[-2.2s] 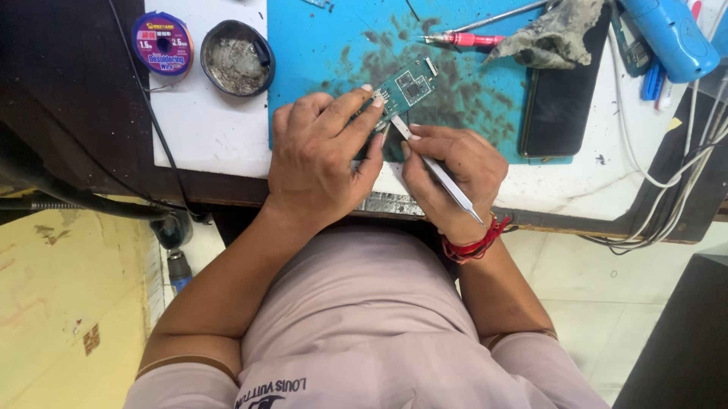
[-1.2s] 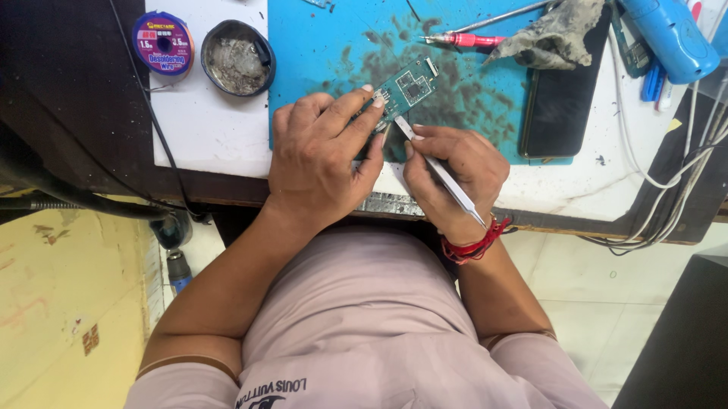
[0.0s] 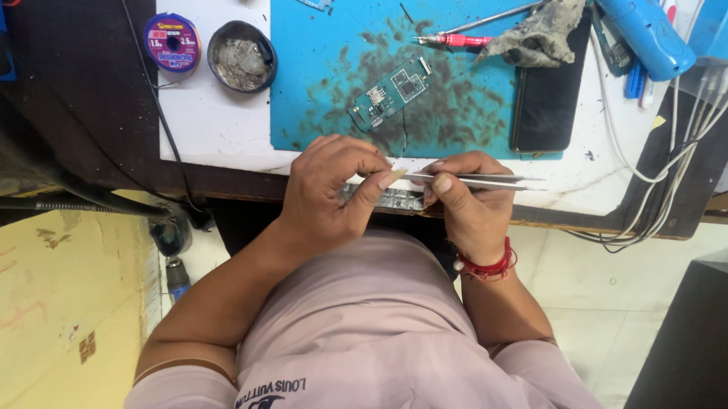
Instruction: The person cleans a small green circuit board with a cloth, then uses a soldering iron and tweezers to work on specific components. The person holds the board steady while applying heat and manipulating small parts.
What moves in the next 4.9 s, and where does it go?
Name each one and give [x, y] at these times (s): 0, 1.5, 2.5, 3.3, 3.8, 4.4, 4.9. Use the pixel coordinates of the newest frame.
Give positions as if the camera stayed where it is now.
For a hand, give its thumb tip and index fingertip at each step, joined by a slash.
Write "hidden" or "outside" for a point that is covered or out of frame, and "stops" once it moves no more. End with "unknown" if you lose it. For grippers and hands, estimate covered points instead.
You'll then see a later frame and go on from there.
metal tweezers: [472, 180] [499, 94] [433, 200] [411, 239] [429, 241] stops
dirty grey cloth: [537, 38] [537, 38] [400, 210] [384, 233] [411, 248] [410, 245] [435, 212]
left hand: [392, 174]/[382, 175] [391, 180]/[382, 175] [399, 191]/[407, 180] [402, 211]/[421, 218] [435, 219]/[461, 217] [434, 216]/[459, 211] [442, 223]/[464, 201]
right hand: [443, 179]/[441, 172] [505, 101]/[514, 102] [438, 202]/[440, 189] [526, 94]/[586, 74] [562, 115]/[572, 128] [554, 136]/[580, 142] [566, 117]/[578, 131]

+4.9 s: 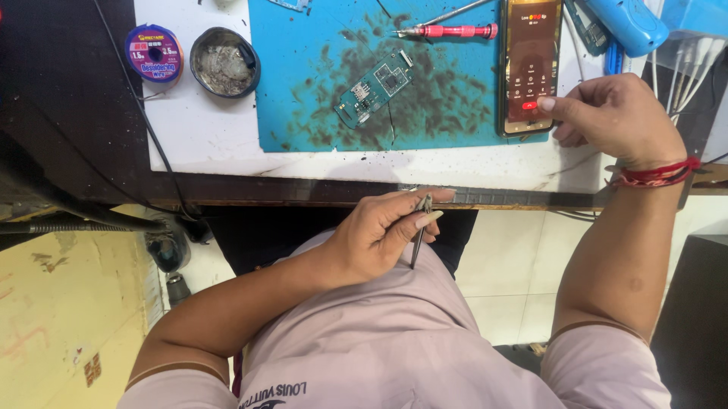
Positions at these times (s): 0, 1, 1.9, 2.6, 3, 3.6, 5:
metal tweezers: [420, 233] [416, 233] [396, 233] [401, 206] [411, 211] [458, 139] [430, 150]
dirty grey cloth: [423, 208] [419, 203] [405, 195] [407, 196] [421, 193] [446, 135] [418, 156]
left hand: [427, 216]/[448, 193] [422, 218]/[442, 190] [404, 210]/[422, 170] [403, 219]/[412, 168] [410, 253]/[399, 189] [363, 133]/[344, 65] [363, 133]/[356, 79]
right hand: [544, 106]/[558, 120] [574, 74]/[576, 94] [483, 90]/[563, 48] [434, 201]/[430, 195] [416, 222]/[413, 199] [413, 126]/[417, 125] [392, 136]/[402, 126]

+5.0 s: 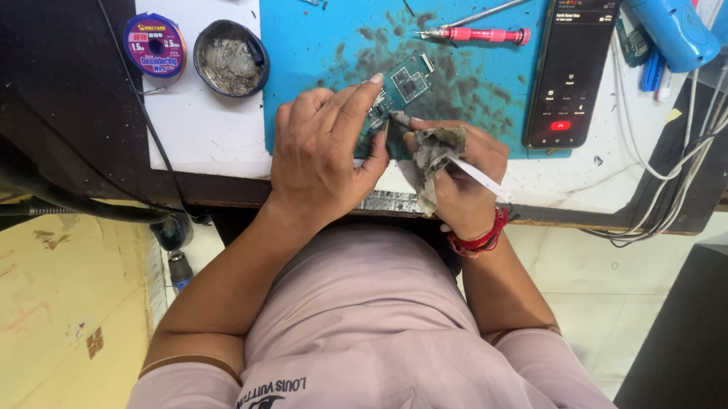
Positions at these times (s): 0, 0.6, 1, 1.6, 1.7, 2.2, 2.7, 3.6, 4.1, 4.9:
dirty grey cloth: [433, 153] [437, 154] [438, 152] [436, 154] [437, 151] [436, 156] [446, 150] [425, 162] stops
right hand: [412, 140]/[423, 128] [413, 139]/[427, 129] [413, 140]/[421, 126] [410, 142]/[418, 128] [410, 143]/[418, 127] [412, 144]/[417, 133] [417, 137]/[428, 129] [412, 154]/[417, 137] [417, 155]/[414, 136] [417, 159]/[410, 137]

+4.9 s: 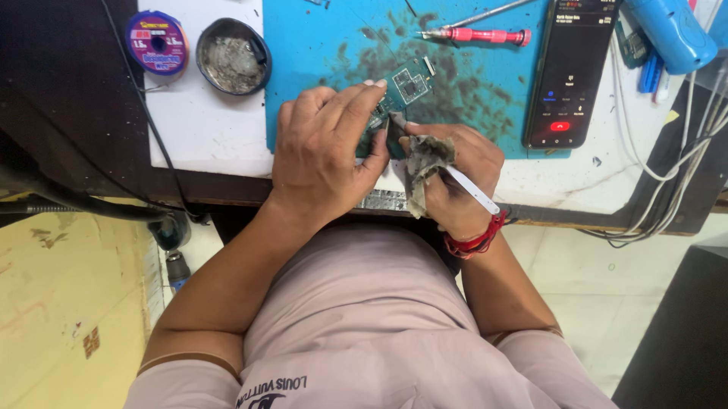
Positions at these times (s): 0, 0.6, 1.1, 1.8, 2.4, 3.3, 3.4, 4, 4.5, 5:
metal tweezers: [448, 168] [471, 169] [469, 195] [538, 218] [576, 168] [447, 169] stops
dirty grey cloth: [424, 162] [454, 157] [441, 174] [509, 184] [353, 102] hidden hidden hidden hidden hidden
left hand: [379, 134]/[379, 83] [379, 133]/[378, 79] [382, 206]/[384, 189] [449, 233]/[432, 222] [348, 125]/[350, 129] [376, 140]/[362, 90] stops
right hand: [419, 158]/[412, 136] [428, 137]/[437, 124] [445, 195]/[421, 195] [556, 213]/[618, 177] [618, 170]/[649, 154] [430, 155]/[435, 139] stops

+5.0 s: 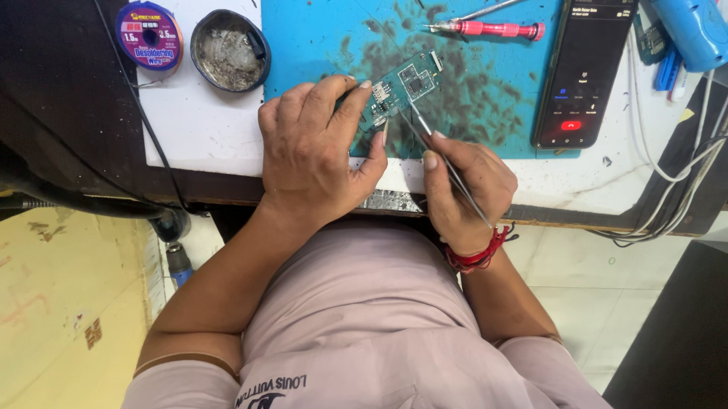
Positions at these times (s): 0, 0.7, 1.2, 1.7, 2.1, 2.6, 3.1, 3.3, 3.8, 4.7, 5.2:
metal tweezers: [449, 167] [497, 82] [517, 56] stops
black corded soldering iron: hidden hidden hidden hidden [517, 140] [452, 195] [448, 191] stops
left hand: [379, 137]/[364, 87] [147, 148]/[92, 124] unknown
right hand: [430, 153]/[435, 140] [460, 111]/[521, 66] [460, 122]/[508, 94] [453, 162]/[485, 153] [501, 142]/[523, 123] [434, 173]/[445, 159] [422, 163]/[437, 156] stops

